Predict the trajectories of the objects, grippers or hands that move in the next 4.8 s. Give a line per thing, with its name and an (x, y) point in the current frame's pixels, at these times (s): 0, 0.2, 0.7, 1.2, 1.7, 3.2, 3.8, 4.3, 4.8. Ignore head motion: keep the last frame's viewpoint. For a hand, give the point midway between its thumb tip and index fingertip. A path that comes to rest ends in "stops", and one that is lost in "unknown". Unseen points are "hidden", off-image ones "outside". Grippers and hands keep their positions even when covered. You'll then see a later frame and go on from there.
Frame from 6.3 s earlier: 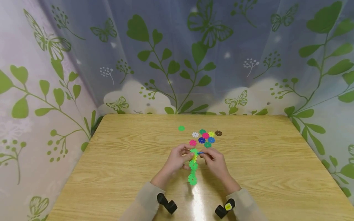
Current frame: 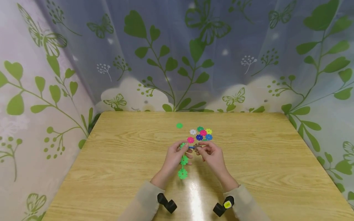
brown snowflake disc: (197, 147) (197, 148) (196, 147) (194, 148) (193, 146) (194, 145) (191, 144) stops
right hand: (197, 144) (197, 144) (196, 146) (194, 146) (194, 144) (198, 141) (210, 140) (205, 140) (205, 141)

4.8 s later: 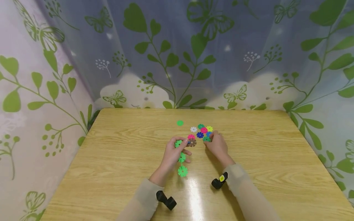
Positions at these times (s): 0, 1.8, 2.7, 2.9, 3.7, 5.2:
dark green snowflake disc: (207, 139) (202, 143) stops
right hand: (206, 138) (201, 142) (200, 146) (200, 145) (200, 145) (209, 133)

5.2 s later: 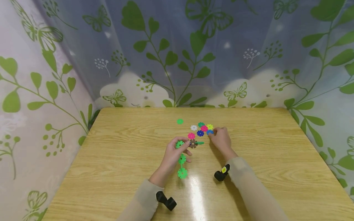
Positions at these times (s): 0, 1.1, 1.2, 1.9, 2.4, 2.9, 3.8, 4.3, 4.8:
light blue snowflake disc: (210, 132) (211, 135) (210, 136) (207, 140) (206, 141) (206, 140) (204, 143) stops
right hand: (210, 131) (211, 133) (210, 134) (207, 137) (206, 138) (206, 138) (203, 141) stops

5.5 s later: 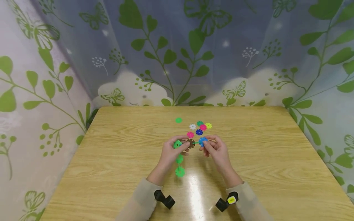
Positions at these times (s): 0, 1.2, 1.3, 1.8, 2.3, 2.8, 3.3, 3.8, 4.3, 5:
green snowflake block chain: (180, 159) (188, 171) (188, 172) (188, 172) (188, 170) (188, 168) stops
brown snowflake disc: (191, 144) hidden hidden hidden (184, 151) stops
light blue snowflake disc: (203, 142) (198, 145) (197, 145) (192, 140) (189, 138) (187, 136) stops
yellow snowflake disc: (209, 126) (209, 126) (209, 126) (209, 126) (209, 126) (209, 126) (209, 125) (209, 128) (210, 132) (203, 135)
left hand: (189, 139) (197, 146) (196, 144) (191, 138) (188, 136) (185, 134) stops
right hand: (203, 138) (199, 141) (200, 141) (206, 137) (209, 133) (211, 126) (207, 123) (208, 127) (209, 130) (202, 134)

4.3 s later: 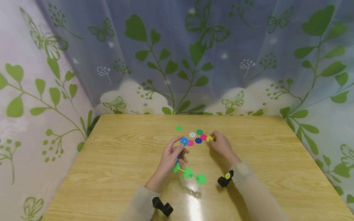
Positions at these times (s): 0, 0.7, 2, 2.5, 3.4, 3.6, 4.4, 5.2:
blue snowflake disc: hidden hidden (181, 162) (184, 163) (183, 163) (182, 162) (180, 166) (175, 169)
brown snowflake disc: (181, 155) (182, 155) hidden hidden hidden hidden (181, 159) (177, 163)
light blue snowflake disc: (184, 141) (185, 141) (187, 143) (188, 144) (186, 143) (186, 142) (185, 147) (180, 150)
yellow snowflake disc: (209, 139) (202, 142) (194, 144) (194, 145) (192, 144) (193, 143) (190, 149) (185, 150)
right hand: (208, 137) (202, 141) (194, 145) (195, 145) (193, 144) (192, 143) (189, 148) (198, 144)

